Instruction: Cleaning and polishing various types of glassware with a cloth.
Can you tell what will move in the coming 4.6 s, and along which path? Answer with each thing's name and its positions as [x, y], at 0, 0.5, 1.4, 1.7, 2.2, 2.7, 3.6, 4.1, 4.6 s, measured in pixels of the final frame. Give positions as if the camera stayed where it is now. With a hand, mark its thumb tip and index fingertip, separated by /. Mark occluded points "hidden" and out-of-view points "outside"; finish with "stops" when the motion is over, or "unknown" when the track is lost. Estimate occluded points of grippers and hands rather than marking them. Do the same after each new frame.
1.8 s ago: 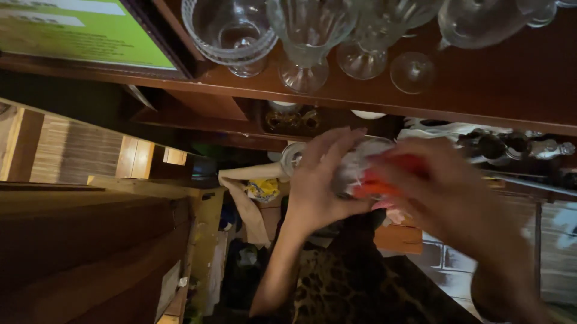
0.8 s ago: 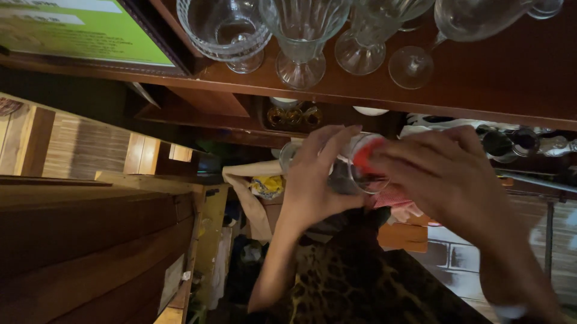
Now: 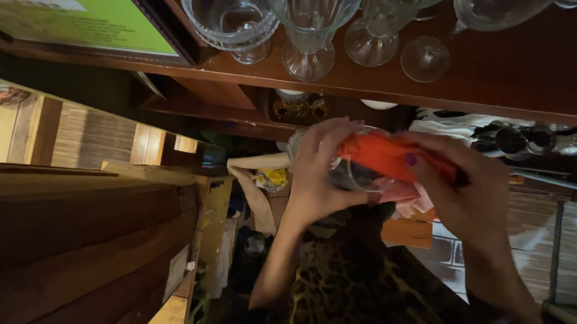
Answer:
clear stemmed wine glass: [347, 164] [349, 167] [355, 168] [343, 167] [343, 161] [348, 148] [334, 153] [343, 155] [338, 154]
orange and white cloth: [392, 157] [351, 166] [354, 185] [363, 160] [347, 178] [384, 155] [354, 165] [359, 167] [352, 143]
left hand: [373, 195]/[358, 124] [372, 199]/[368, 132] [368, 203]/[366, 137] [362, 194]/[350, 126] [362, 194]/[365, 136] [375, 180]/[356, 114] [359, 189]/[347, 117] [364, 193]/[362, 120] [363, 190]/[355, 113]
right hand: [413, 160]/[412, 132] [379, 202]/[366, 172] [370, 194]/[359, 182] [376, 179]/[372, 146] [360, 188]/[354, 168] [422, 172]/[408, 131] [377, 170]/[354, 144] [365, 182]/[360, 150] [378, 165]/[366, 142]

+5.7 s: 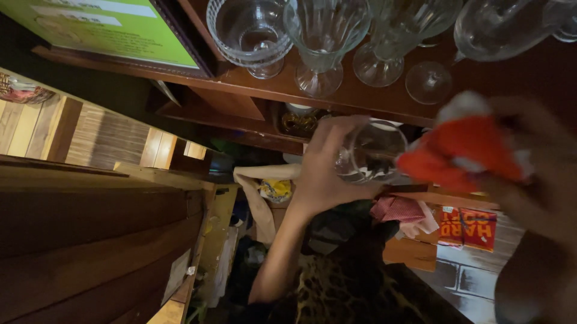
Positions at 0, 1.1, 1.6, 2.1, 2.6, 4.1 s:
clear stemmed wine glass: [365, 153] [347, 125] [343, 128] [347, 123] [348, 119] [415, 114]
orange and white cloth: [464, 148] [394, 148] [395, 167] [396, 183] [431, 164] [531, 143]
left hand: [377, 185]/[364, 119] [369, 152]/[331, 111] [375, 172]/[358, 137] [375, 166]/[370, 142] [388, 165]/[398, 146] [469, 175]/[465, 164]
right hand: [474, 178]/[460, 137] [375, 166]/[386, 144] [370, 189]/[386, 151] [388, 205]/[399, 159] [417, 176]/[430, 146] [520, 166]/[530, 128]

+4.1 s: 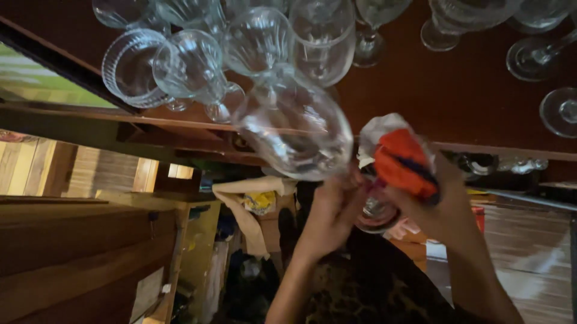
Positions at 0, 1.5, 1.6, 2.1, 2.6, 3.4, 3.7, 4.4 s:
clear stemmed wine glass: [311, 140] [411, 117] [421, 120] [415, 109] [402, 91] [401, 55] [398, 35] [394, 22]
orange and white cloth: [401, 160] [393, 177] [395, 180] [393, 175] [390, 170] [383, 139] [376, 126] [394, 126]
left hand: [363, 191]/[358, 182] [372, 163]/[381, 135] [372, 161]/[383, 139] [370, 164]/[383, 137] [363, 154]/[383, 123] [364, 129]/[370, 105] [357, 131]/[358, 92] [357, 130]/[363, 113]
right hand: [394, 182]/[399, 147] [383, 166]/[390, 149] [381, 161]/[389, 139] [380, 156]/[391, 137] [379, 149]/[393, 128] [379, 120]/[389, 103] [372, 103]/[383, 85] [372, 135]/[374, 110]

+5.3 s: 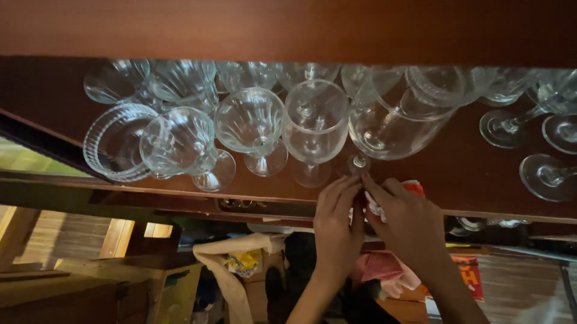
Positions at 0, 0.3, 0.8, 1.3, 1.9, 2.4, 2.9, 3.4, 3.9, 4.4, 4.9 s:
clear stemmed wine glass: [386, 124] [385, 125] [393, 144] stops
orange and white cloth: [388, 198] [386, 199] [396, 208] [479, 252] [528, 253] [522, 231] [530, 228] [516, 229] [518, 236] [528, 243] [520, 240]
clear stemmed wine glass: [566, 173] [566, 173] [566, 173] [566, 173] [566, 173] [566, 173] outside [567, 166] [572, 176] [573, 177] [567, 195]
left hand: [356, 207]/[358, 182] [355, 210]/[358, 181] [367, 210]/[369, 199] [439, 230]/[449, 221] [485, 231]/[501, 222] [486, 218]/[499, 200] [506, 214]/[519, 180] [504, 212]/[516, 181] [504, 214]/[515, 185] [509, 217]/[512, 187] [507, 228]/[509, 180]
right hand: [368, 212]/[365, 175] [367, 212]/[362, 172] [379, 215]/[379, 198] [472, 234]/[477, 215] [529, 227]/[524, 217] [515, 207]/[524, 185] [521, 205]/[535, 175] [506, 207]/[512, 190] [509, 211]/[515, 196] [513, 213]/[517, 186] [504, 223]/[509, 198]

